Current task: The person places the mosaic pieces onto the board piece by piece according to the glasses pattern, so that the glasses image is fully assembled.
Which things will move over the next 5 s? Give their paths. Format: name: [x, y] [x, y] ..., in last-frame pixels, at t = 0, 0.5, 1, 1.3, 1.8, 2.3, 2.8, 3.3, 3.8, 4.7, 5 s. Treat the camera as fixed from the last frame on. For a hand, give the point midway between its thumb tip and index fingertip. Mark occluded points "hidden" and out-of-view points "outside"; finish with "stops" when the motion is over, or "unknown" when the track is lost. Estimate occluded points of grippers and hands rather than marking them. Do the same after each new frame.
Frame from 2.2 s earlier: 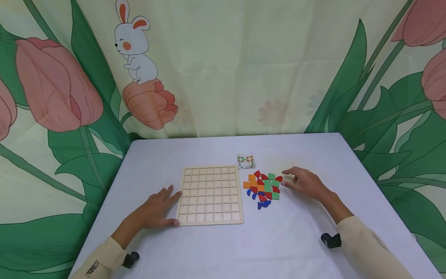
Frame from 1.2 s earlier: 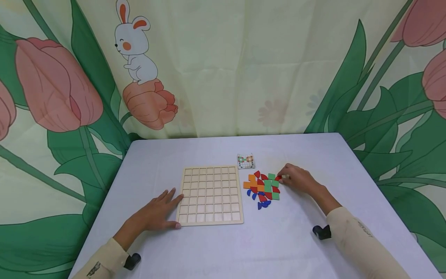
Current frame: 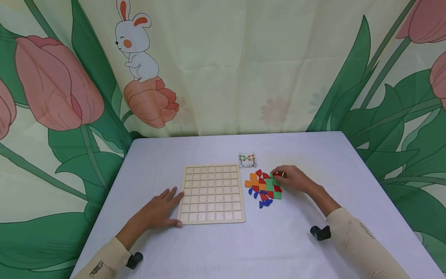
red quarter-circle mosaic piece: [276, 174] [266, 176] [257, 176] [252, 176] [248, 175] [242, 174] [238, 175] [235, 174] stops
right hand: [275, 177] [265, 179] [258, 179] [253, 178] [249, 176] [242, 176] [239, 176] stops

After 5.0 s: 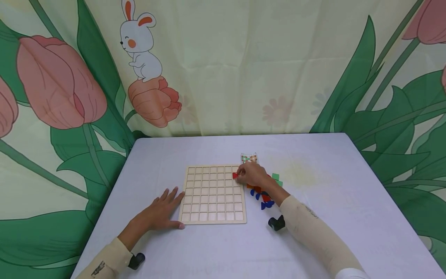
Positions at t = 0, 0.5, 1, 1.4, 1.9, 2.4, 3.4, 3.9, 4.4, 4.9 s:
orange square mosaic piece: [250, 185] [250, 185] [250, 185] [250, 185] [249, 184] [249, 183] [240, 182] [236, 177] [234, 172] [232, 174]
right hand: [238, 179] [247, 177] [252, 183] [250, 185] [249, 186] [249, 185] [241, 182] [236, 179] [235, 174] [233, 176]

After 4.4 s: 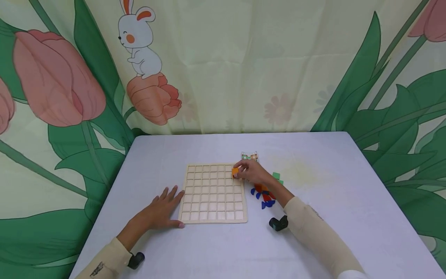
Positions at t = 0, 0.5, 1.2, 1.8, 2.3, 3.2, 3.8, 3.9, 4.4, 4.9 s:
right hand: [236, 173] [233, 174] [230, 175] [230, 175] [230, 175] [254, 169] [266, 171] stops

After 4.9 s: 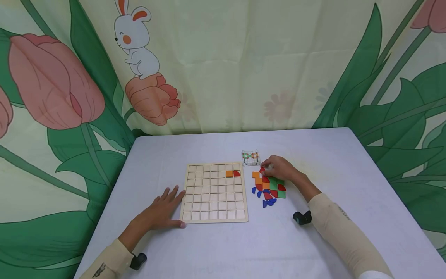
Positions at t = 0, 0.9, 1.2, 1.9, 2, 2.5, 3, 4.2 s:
red quarter-circle mosaic piece: [263, 170] [259, 166] [255, 166] [243, 169] [241, 170] [234, 170] [227, 173] [222, 175]
right hand: [264, 171] [260, 171] [255, 169] [242, 173] [242, 173] [234, 173] [229, 174] [225, 175]

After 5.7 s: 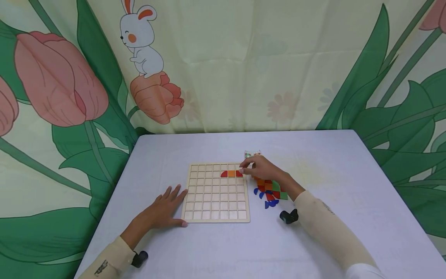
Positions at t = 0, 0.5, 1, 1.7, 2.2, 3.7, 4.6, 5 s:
orange square mosaic piece: hidden [256, 176] [256, 176] [256, 175] [255, 174] [241, 177] [230, 177] [227, 180]
right hand: [242, 171] [254, 176] [256, 176] [255, 178] [253, 177] [242, 179] [231, 179] [229, 182]

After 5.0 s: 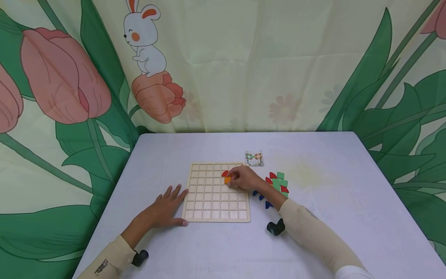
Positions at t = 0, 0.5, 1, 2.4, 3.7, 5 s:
right hand: [229, 182] [226, 182] [227, 182] [266, 177] [273, 176] [264, 175]

